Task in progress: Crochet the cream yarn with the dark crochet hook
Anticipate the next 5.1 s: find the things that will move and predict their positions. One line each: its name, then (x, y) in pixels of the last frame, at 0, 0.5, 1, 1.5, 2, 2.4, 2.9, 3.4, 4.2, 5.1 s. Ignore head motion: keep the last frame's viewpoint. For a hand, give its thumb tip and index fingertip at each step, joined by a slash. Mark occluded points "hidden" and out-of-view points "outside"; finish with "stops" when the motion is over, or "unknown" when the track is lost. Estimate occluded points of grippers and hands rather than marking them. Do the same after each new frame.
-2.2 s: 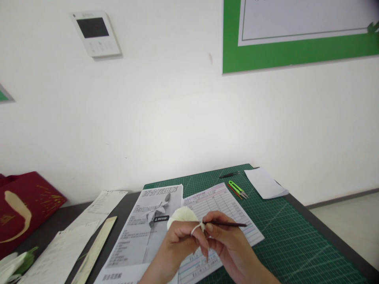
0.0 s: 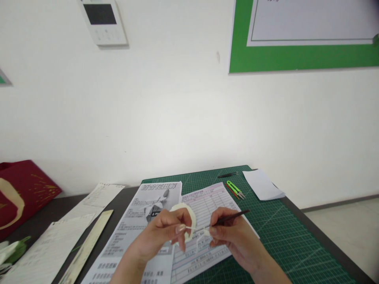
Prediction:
dark crochet hook: (224, 219) (222, 220) (225, 220) (222, 222) (219, 221) (219, 221) (216, 216) (214, 219) (210, 218) (218, 242)
cream yarn crochet piece: (205, 232) (206, 231) (205, 228) (203, 228) (201, 228) (201, 228) (200, 229) (194, 230) (197, 227) (193, 229)
left hand: (186, 231)/(190, 247) (204, 232)/(209, 214) (203, 226)/(208, 214) (197, 227)/(200, 206) (194, 226)/(199, 205) (196, 228)/(200, 206) (194, 229)/(198, 207) (189, 230)/(192, 202) (195, 228)/(197, 202) (188, 226)/(193, 200)
right hand: (210, 232)/(214, 225) (209, 228)/(211, 223) (209, 230)/(211, 224) (210, 230)/(213, 224) (203, 228)/(209, 219) (201, 230)/(211, 224) (195, 237)/(202, 225) (216, 212)/(210, 216) (201, 226)/(198, 219) (192, 238)/(199, 218)

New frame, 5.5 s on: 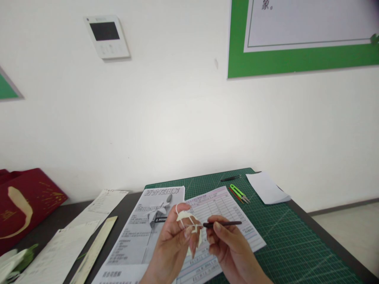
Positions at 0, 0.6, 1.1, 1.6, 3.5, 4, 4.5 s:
dark crochet hook: (216, 225) (222, 240) (212, 234) (219, 230) hidden (202, 249) (203, 249)
cream yarn crochet piece: (195, 230) (196, 226) (188, 235) (187, 246) (190, 232) (193, 227) (191, 230)
left hand: (191, 227)/(188, 209) (195, 224)/(189, 209) (183, 230)/(188, 203) (181, 239)/(190, 211) (186, 231)/(190, 205) (188, 228)/(180, 205) (185, 229)/(183, 196)
right hand: (213, 225)/(209, 221) (213, 240)/(209, 229) (213, 239)/(208, 227) (222, 226)/(214, 228) unknown

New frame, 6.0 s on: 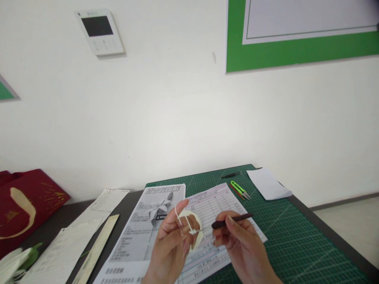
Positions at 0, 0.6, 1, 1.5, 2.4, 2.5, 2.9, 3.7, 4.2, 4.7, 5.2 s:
dark crochet hook: (224, 223) (224, 220) (219, 246) (217, 247) (225, 234) (224, 233) (223, 231) (216, 219) (225, 233) (223, 239) (225, 231)
cream yarn crochet piece: (192, 231) (197, 224) (196, 223) (197, 224) (188, 229) (188, 229) (186, 234) (193, 227) (198, 223) (194, 225) (188, 229)
left hand: (187, 228)/(185, 204) (198, 222)/(191, 203) (192, 222)/(194, 197) (196, 218)/(185, 196) (183, 228)/(190, 196) (182, 228)/(190, 196) (181, 233)/(193, 200) (196, 231)/(193, 206) (198, 221)/(193, 199) (191, 227)/(193, 199) (185, 229)/(196, 202)
right hand: (226, 219)/(220, 220) (219, 220)/(215, 215) (215, 247)/(210, 236) (213, 243)/(205, 229) (223, 239)/(220, 232) (224, 237)/(220, 230) (224, 236)/(220, 231) (217, 215)/(211, 213) (215, 233)/(212, 222) (215, 242)/(210, 236) (223, 233)/(218, 229)

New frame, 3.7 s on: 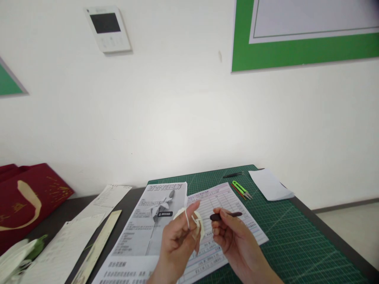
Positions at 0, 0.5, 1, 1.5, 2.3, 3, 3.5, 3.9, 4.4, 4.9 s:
dark crochet hook: (219, 217) (227, 230) (226, 236) (228, 229) (224, 224) (221, 217) (222, 216) (222, 216) (222, 217) (224, 243)
cream yarn crochet piece: (196, 223) (201, 220) (197, 222) (191, 225) (190, 233) (200, 228) (201, 227) (201, 229) (201, 229) (204, 224)
left hand: (199, 228)/(196, 203) (201, 218)/(196, 196) (194, 224)/(196, 197) (188, 225)/(199, 199) (185, 232)/(196, 209) (199, 234)/(205, 207) (199, 234)/(204, 211) (201, 236)/(205, 211) (198, 239)/(207, 210) (204, 228)/(201, 202)
right hand: (220, 212)/(214, 210) (218, 230)/(215, 219) (218, 239)/(214, 233) (226, 231)/(221, 226) (229, 221)/(224, 221) (222, 214)/(216, 214) (223, 212)/(218, 212) (224, 212)/(217, 213) (224, 213)/(217, 214) (220, 242)/(217, 232)

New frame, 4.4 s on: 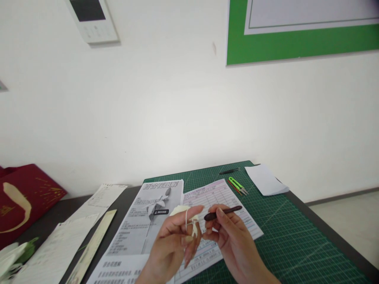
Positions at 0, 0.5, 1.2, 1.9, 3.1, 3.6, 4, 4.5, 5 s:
dark crochet hook: (216, 215) (217, 241) (215, 245) (215, 230) (225, 232) (230, 236) (236, 256) (207, 251) (214, 241)
cream yarn crochet piece: (194, 228) (198, 222) (182, 228) (185, 248) (186, 248) (187, 246) (187, 239) (188, 235) (190, 239)
left hand: (192, 238)/(201, 208) (198, 226)/(195, 200) (176, 237)/(180, 206) (178, 252)/(198, 237) (179, 252)/(197, 236) (180, 248)/(198, 233) (181, 242)/(196, 222) (184, 241)/(196, 218) (185, 247)/(193, 217)
right hand: (217, 211)/(211, 211) (213, 240)/(210, 231) (211, 244)/(206, 237) (221, 223)/(213, 228) (228, 232)/(218, 236) (229, 240)/(218, 238) (224, 259)/(212, 252) (216, 277)/(209, 256) unknown

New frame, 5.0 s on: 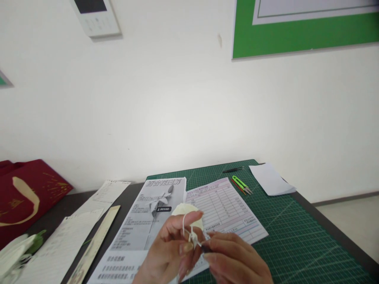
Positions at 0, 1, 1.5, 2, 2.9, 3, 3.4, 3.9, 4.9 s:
dark crochet hook: (219, 242) (231, 227) (236, 226) (233, 217) (224, 220) (228, 218) (242, 226) (233, 219) (228, 218)
cream yarn crochet piece: (193, 238) (202, 224) (203, 223) (205, 236) (211, 250) (211, 252) (209, 239) (210, 245) (212, 248)
left hand: (188, 246)/(197, 216) (199, 227)/(205, 207) (201, 222)/(204, 201) (203, 236)/(209, 211) (205, 253)/(215, 222) (204, 252)/(214, 222) (206, 238)/(212, 213) (207, 245)/(214, 217) (203, 248)/(212, 215)

